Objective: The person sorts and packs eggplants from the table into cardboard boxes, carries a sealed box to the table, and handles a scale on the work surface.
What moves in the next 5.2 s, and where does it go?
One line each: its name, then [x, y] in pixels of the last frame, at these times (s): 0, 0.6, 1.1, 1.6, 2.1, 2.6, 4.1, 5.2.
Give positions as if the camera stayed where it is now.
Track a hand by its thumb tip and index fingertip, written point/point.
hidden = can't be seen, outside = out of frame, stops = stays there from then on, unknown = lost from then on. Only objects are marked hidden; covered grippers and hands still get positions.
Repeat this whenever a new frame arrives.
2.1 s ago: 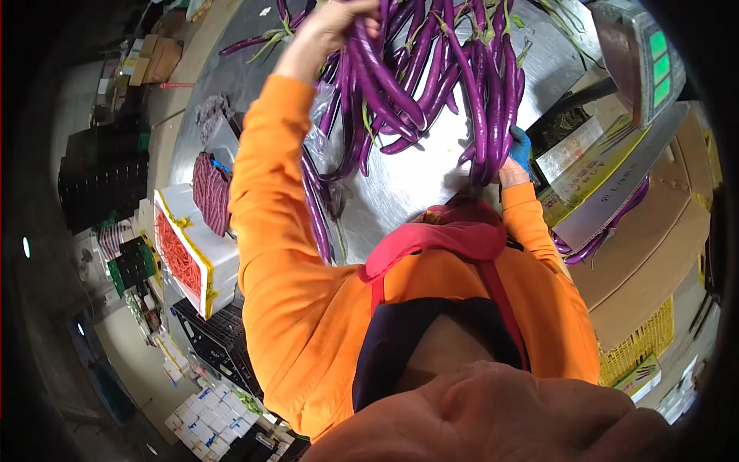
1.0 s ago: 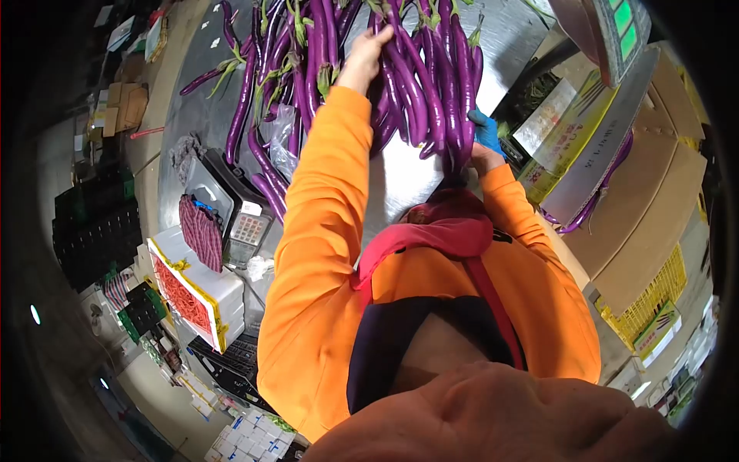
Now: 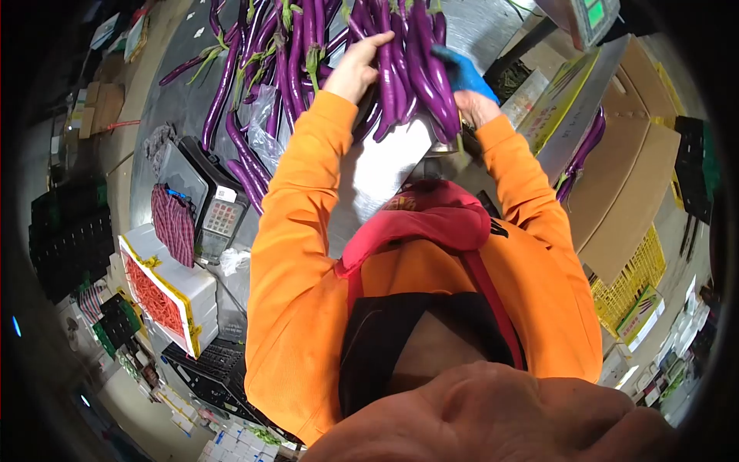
large bunch of purple eggplants: [410, 69] [407, 98] [413, 136] [578, 210] [650, 225] [587, 172] [566, 157] [568, 156]
left hand: [394, 31]/[401, 36] [361, 51]/[379, 50] [388, 145]/[413, 141] [457, 212]/[453, 150] [680, 188]/[682, 180] [580, 158]/[572, 144] [551, 181]/[550, 172] [544, 200]/[538, 191]
right hand: [435, 51]/[423, 51] [432, 63]/[410, 65] [404, 176]/[416, 124] [475, 264]/[514, 189] [667, 214]/[693, 195] [579, 175]/[584, 159] [557, 177]/[564, 180] [569, 186]/[568, 187]

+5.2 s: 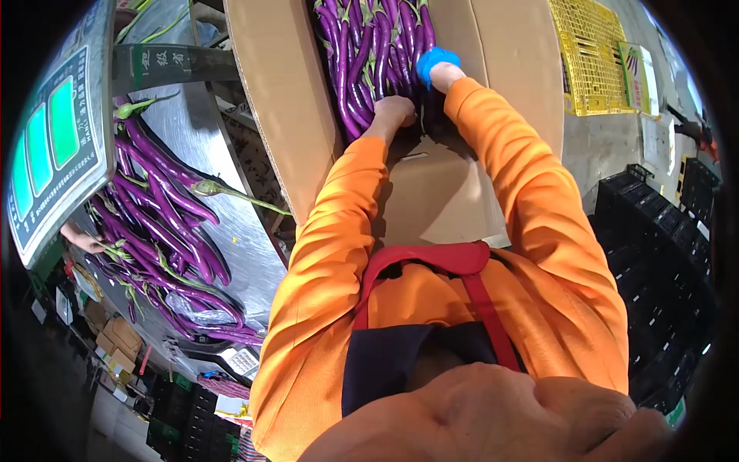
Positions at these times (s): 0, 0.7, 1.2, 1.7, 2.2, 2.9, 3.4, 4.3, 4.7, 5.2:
large bunch of purple eggplants: [387, 52] [386, 61] [387, 54] [387, 60] [396, 58] [411, 58] [411, 58] [394, 67] [394, 54] [386, 47]
curved purple eggplant: hidden hidden hidden hidden [343, 56] [353, 74] [392, 69] [385, 64] [388, 57] hidden
left hand: [415, 117]/[404, 112] [384, 95]/[369, 96] [396, 106]/[376, 88] [401, 119]/[393, 113] [336, 71]/[334, 69] [343, 65]/[355, 59] [386, 62]/[391, 60] [377, 84]/[385, 86] [384, 92]/[378, 91] [384, 95]/[370, 99]
right hand: [426, 72]/[428, 71] [398, 75]/[396, 68] [382, 78]/[389, 78] [390, 79]/[394, 73] [367, 106]/[370, 102] [374, 84]/[368, 87] [410, 91]/[407, 87] [411, 101]/[409, 99] [397, 78]/[396, 72] [396, 57]/[398, 57]

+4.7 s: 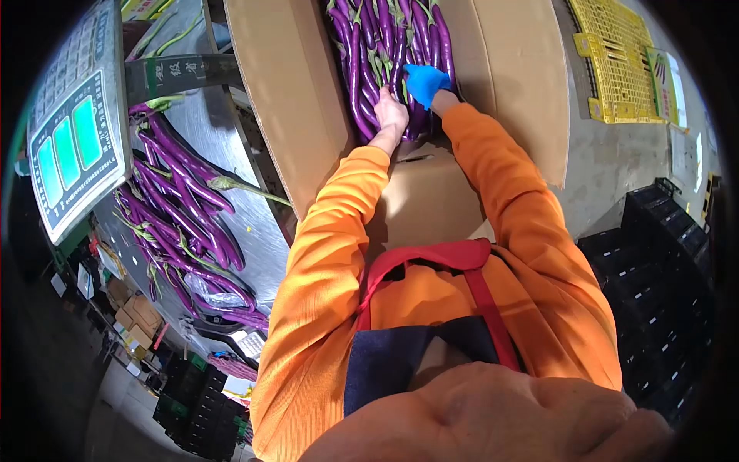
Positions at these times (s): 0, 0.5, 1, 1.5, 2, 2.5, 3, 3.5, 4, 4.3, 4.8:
large bunch of purple eggplants: [398, 55] [392, 49] [395, 51] [392, 56] [391, 55] [394, 64] [392, 56] [402, 54] [397, 62] [395, 66] [340, 166]
left hand: [395, 93]/[390, 92] [395, 96]/[382, 99] [401, 97]/[387, 97] [409, 117]/[402, 112] [366, 97]/[350, 90] [394, 97]/[385, 92] [365, 98]/[357, 93] [375, 109]/[370, 113] [368, 112]/[357, 113] [373, 116]/[367, 114] [380, 217]/[375, 218]
right hand: [408, 79]/[407, 72] [407, 57]/[409, 58] [396, 72]/[390, 50] [396, 80]/[394, 55] [400, 85]/[397, 58] [394, 62]/[389, 41] [389, 86]/[385, 59] [348, 65]/[344, 50] [364, 55]/[360, 26] [397, 50]/[410, 20] [276, 53]/[253, 41]

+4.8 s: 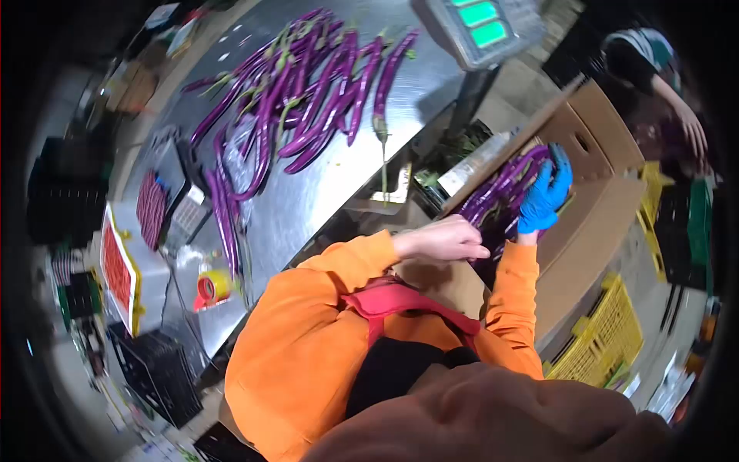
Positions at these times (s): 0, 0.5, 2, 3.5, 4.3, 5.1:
long-stemmed purple eggplant: [388, 79] [376, 78] [272, 95] stops
small bunch of purple eggplants: hidden hidden [351, 75] [376, 74] [365, 77] [295, 77]
handful of long purple eggplants: hidden hidden hidden [288, 47] [306, 57] [227, 68]
left hand: [483, 255]/[466, 255] [342, 201]/[337, 200] [264, 85]/[264, 85] [292, 51]/[279, 47] [312, 56]/[315, 59] [238, 71]/[237, 75]
right hand: [547, 159]/[551, 147] [342, 146]/[342, 124] [340, 75]/[351, 72] [366, 77]/[371, 72] [356, 82]/[367, 71] [287, 83]/[295, 71]

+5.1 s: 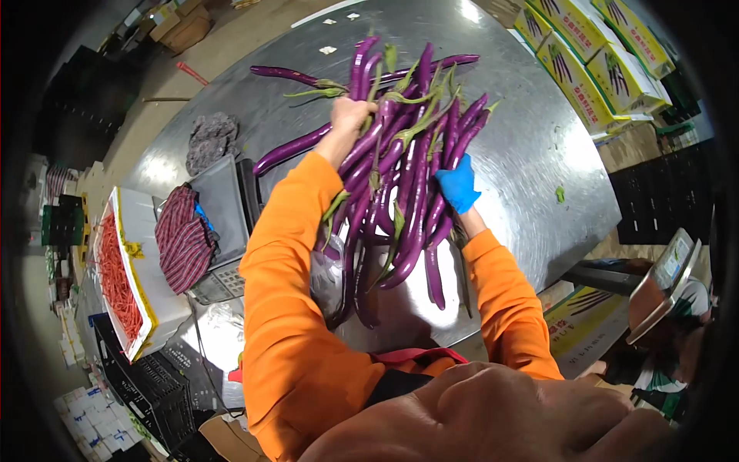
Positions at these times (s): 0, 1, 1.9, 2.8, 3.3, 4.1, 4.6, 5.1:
small bunch of purple eggplants: [451, 167] [492, 185] [531, 253] [483, 247] [502, 281] [520, 282] stops
handful of long purple eggplants: [359, 92] [189, 166] [475, 268] [452, 260] hidden hidden hidden hidden
pair of purple eggplants: hidden hidden hidden hidden [439, 219] [470, 228] [485, 192] [502, 237]
left hand: [376, 108]/[368, 111] [195, 118]/[194, 111] [483, 287]/[501, 290] [452, 288]/[447, 269] [487, 276]/[490, 263] [461, 217]/[469, 218] [475, 155]/[483, 158] [538, 190]/[529, 195]
right hand: [439, 169]/[453, 156] [477, 183]/[480, 168] [516, 263]/[526, 248] [471, 257]/[489, 243] [505, 283]/[499, 269] [519, 284]/[506, 272] stops

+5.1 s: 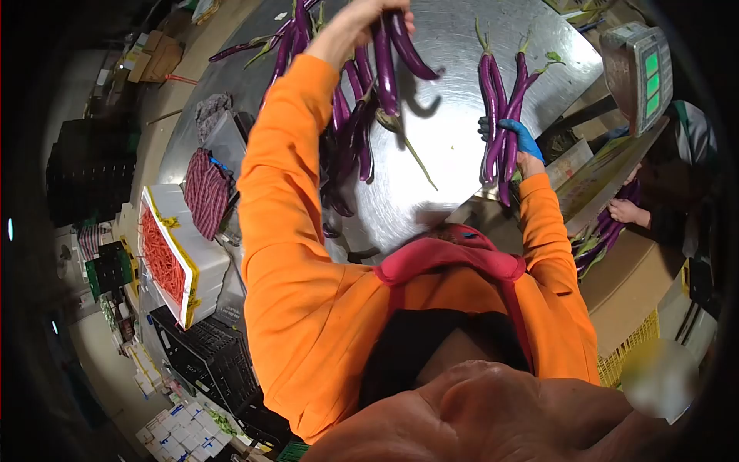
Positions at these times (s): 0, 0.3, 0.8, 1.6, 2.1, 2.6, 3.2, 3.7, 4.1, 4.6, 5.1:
small bunch of purple eggplants: [502, 121] [493, 125] [457, 126] [451, 118] [455, 125] [451, 121] [450, 119] [450, 121] [456, 132] [448, 114] [449, 118]
pair of purple eggplants: [394, 40] [439, 116] [433, 137] hidden hidden hidden hidden hidden hidden hidden hidden
slender hooked purple eggplant: hidden hidden [288, 173] [277, 164] [332, 155] [396, 127] stops
thick curved purple eggplant: hidden hidden hidden [278, 99] [278, 99] [275, 128] [233, 139] [234, 125] [425, 114] [455, 128] [472, 146]
left hand: [412, 4]/[410, 12] [453, 91]/[454, 96] [438, 109]/[433, 107] [252, 139]/[258, 129] [294, 88]/[299, 87] [300, 91]/[286, 87] [221, 112]/[222, 115] [214, 93]/[209, 97] [434, 122]/[416, 116] [466, 141]/[449, 121] [429, 155]/[409, 140]
right hand: [500, 124]/[485, 118] [491, 124]/[481, 120] [442, 138]/[450, 112] [440, 143]/[456, 111] [442, 141]/[457, 111] [440, 143]/[455, 111] [439, 144]/[454, 112] [442, 143]/[457, 111] [443, 143]/[454, 112] [472, 112]/[467, 112] [466, 123]/[466, 113]

